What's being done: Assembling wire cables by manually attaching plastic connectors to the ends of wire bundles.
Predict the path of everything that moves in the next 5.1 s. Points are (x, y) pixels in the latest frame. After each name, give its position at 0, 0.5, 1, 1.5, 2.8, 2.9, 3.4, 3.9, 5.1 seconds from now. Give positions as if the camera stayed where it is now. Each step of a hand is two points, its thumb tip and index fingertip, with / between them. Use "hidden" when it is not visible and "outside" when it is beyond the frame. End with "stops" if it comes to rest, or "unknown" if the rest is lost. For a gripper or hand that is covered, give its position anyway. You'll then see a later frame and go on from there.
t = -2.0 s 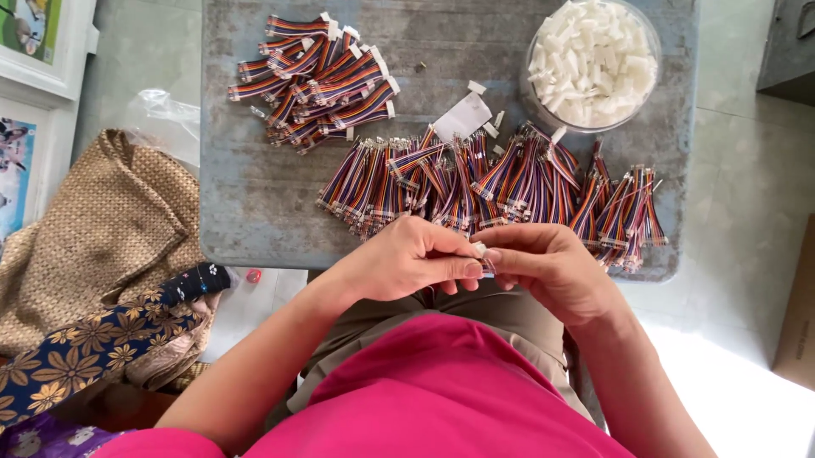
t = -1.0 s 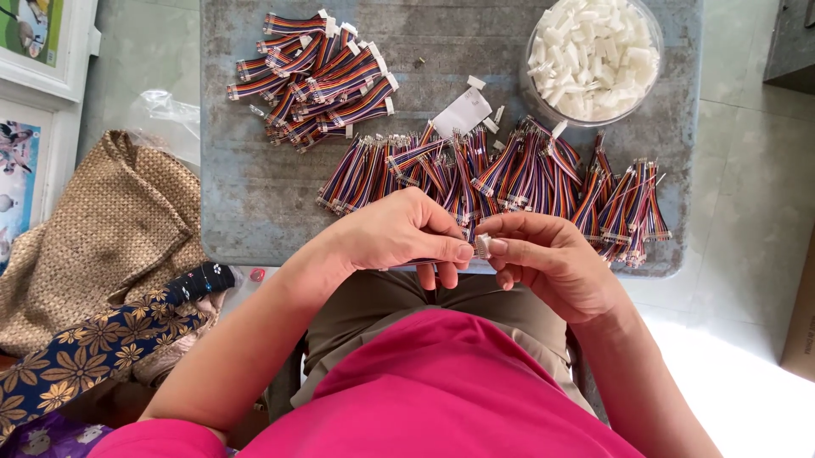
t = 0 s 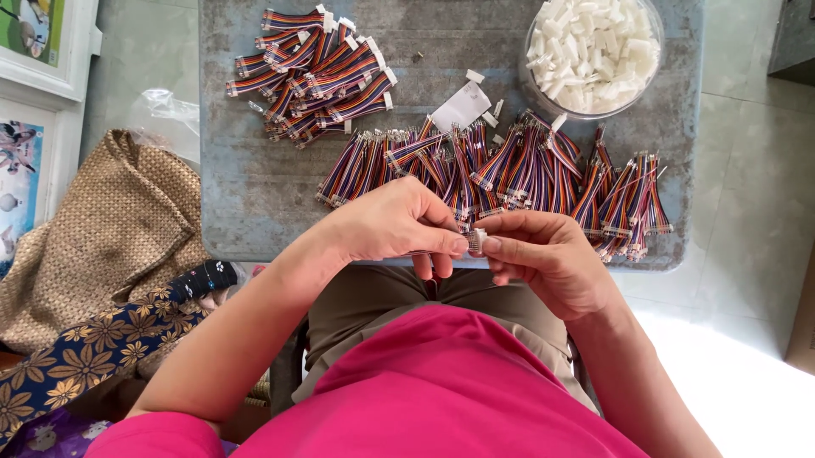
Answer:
multicolored ribbon cable: (430, 252) (437, 236) (430, 249) (439, 235) (336, 74) (329, 65) hidden hidden hidden
white plastic connector: (479, 240) (466, 238) (474, 240) (471, 235) (363, 63) (358, 59) (352, 36) hidden hidden
left hand: (461, 250)/(462, 258) (462, 249)/(464, 258) (453, 229)/(459, 246) (451, 244)/(462, 250) (360, 75)/(357, 73) (350, 64)/(346, 56) (364, 77)/(365, 58) (388, 90)/(389, 75) (480, 177)/(477, 157)
right hand: (491, 248)/(482, 229) (468, 249)/(470, 234) (477, 243)/(474, 227) (471, 238)/(472, 223) (624, 84)/(621, 72) (626, 50)/(640, 21) (542, 11)/outside outside/(565, 17) (619, 130)/(594, 101)

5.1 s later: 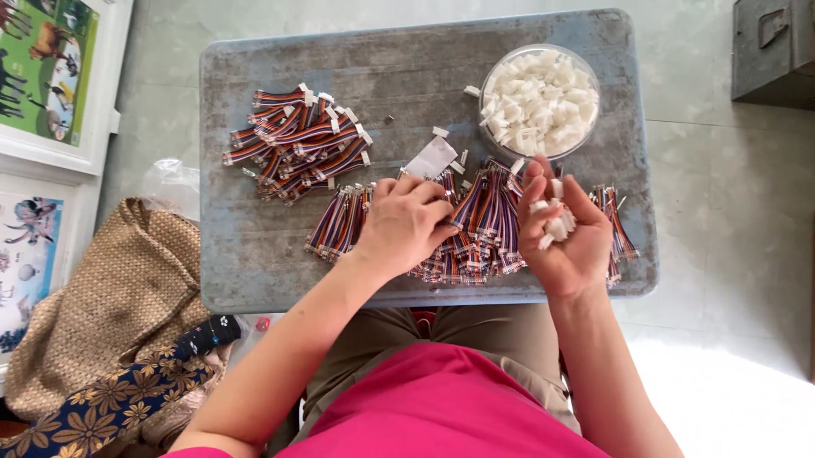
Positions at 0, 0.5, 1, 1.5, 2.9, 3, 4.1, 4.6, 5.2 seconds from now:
handful of white plastic connectors: (553, 223) hidden hidden hidden hidden (504, 260) (493, 258) (499, 267) (498, 264)
multicolored ribbon cable: hidden (468, 191) (452, 212) (438, 225) (430, 269) (425, 266) (422, 277) (402, 290) (404, 287)
left hand: (453, 230)/(448, 212) (471, 234)/(467, 224) (463, 235)/(475, 226) (434, 197)/(453, 192) (455, 254)/(464, 260) (450, 244)/(457, 250) (447, 277)/(458, 279) (433, 283)/(442, 288) (436, 283)/(444, 287)
right hand: (566, 182)/(542, 158) (474, 215)/(459, 227) (461, 248)/(452, 252) (441, 266)/(435, 269) (468, 231)/(460, 234) (491, 211)/(458, 221) (459, 259)/(450, 239) (468, 276)/(455, 257) (464, 273)/(457, 260)

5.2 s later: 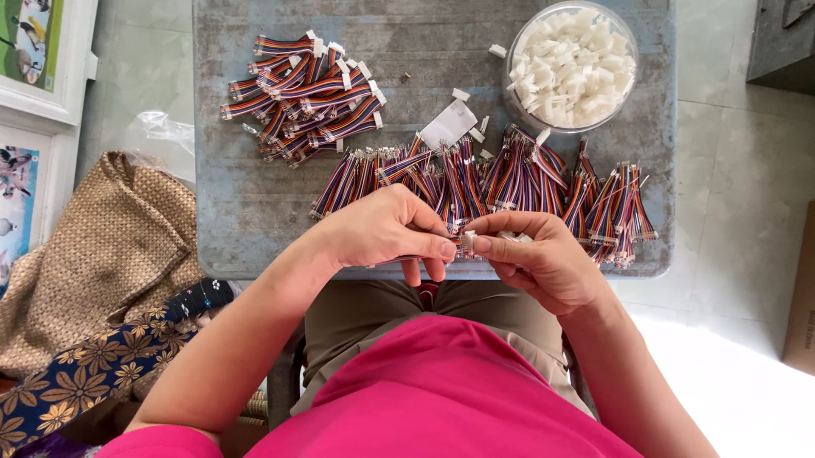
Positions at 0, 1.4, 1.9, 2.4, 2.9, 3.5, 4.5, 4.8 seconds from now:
handful of white plastic connectors: (514, 238) (513, 237) (501, 236) (513, 233) (458, 233) hidden (494, 231) (489, 244)
multicolored ribbon cable: (415, 257) (440, 235) (437, 224) hidden hidden hidden hidden hidden
white plastic connector: (469, 242) (470, 232) (460, 225) hidden hidden hidden hidden hidden
multicolored ribbon cable: (404, 164) (404, 164) (404, 164) (404, 164) (400, 143) (431, 195) (413, 246) (413, 250)
left hand: (452, 255)/(459, 260) (455, 245)/(464, 260) (447, 232)/(446, 249) (380, 153)/(368, 155) (394, 152)/(382, 154) (441, 214)/(452, 220) (437, 230)/(447, 234) (445, 225)/(456, 229)
right hand: (478, 246)/(471, 231) (470, 237)/(473, 226) (457, 229)/(461, 219) (506, 190)/(489, 186) (436, 193)/(420, 194) (430, 242)/(427, 261) (485, 209)/(456, 181) (460, 215)/(452, 189)

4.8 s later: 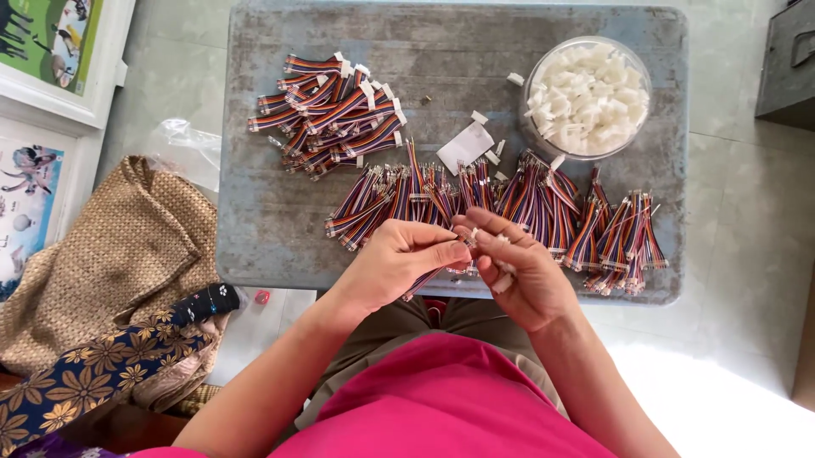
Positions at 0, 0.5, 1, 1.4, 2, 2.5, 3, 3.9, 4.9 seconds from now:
handful of white plastic connectors: (504, 267) (514, 274) (520, 267) (525, 266) (520, 266) (519, 266) (517, 264) (508, 262) (493, 262)
multicolored ribbon cable: (433, 270) (436, 263) (447, 273) (443, 268) (423, 277) (434, 271) (441, 266) (441, 256) (435, 247)
white plastic connector: (472, 237) (470, 244) (475, 272) (476, 264) (473, 264) (470, 266) (469, 265) (464, 259) (454, 252)
left hand: (465, 248)/(476, 251) (466, 256)/(470, 265) (466, 284)/(463, 297) (464, 273)/(467, 285) (459, 276)/(460, 287) (456, 279)/(455, 288) (455, 279)/(459, 282) (455, 266)/(456, 282) (440, 253)/(441, 262)
right hand: (477, 237)/(470, 212) (488, 242)/(468, 233) (481, 282)/(473, 262) (485, 269)/(473, 250) (482, 273)/(475, 252) (478, 274)/(471, 253) (475, 273)/(472, 257) (460, 261)/(464, 251) (448, 254)/(451, 244)

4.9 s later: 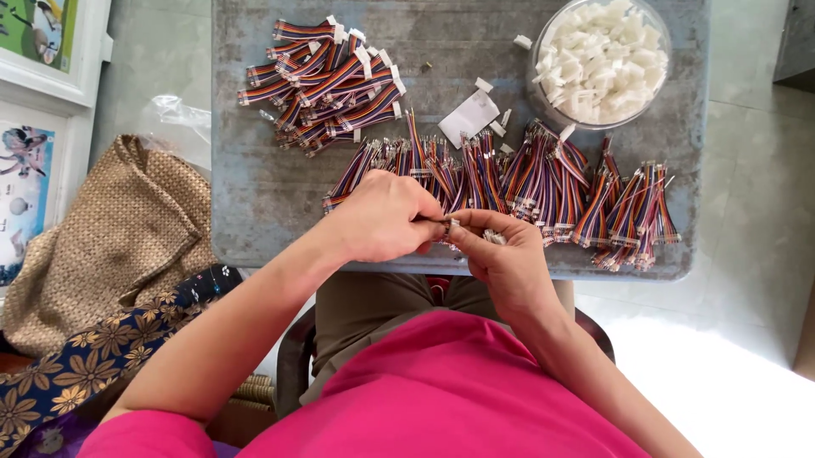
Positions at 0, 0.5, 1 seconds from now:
handful of white plastic connectors: (494, 237) (493, 238) (515, 216)
multicolored ribbon cable: (433, 223) (431, 223) (328, 62)
white plastic connector: (453, 228) (449, 230) (358, 54)
left hand: (439, 228)/(440, 239) (435, 227)/(438, 234) (342, 62)/(344, 55)
right hand: (447, 230)/(450, 219) (446, 235)/(450, 222) (509, 170)/(487, 178)

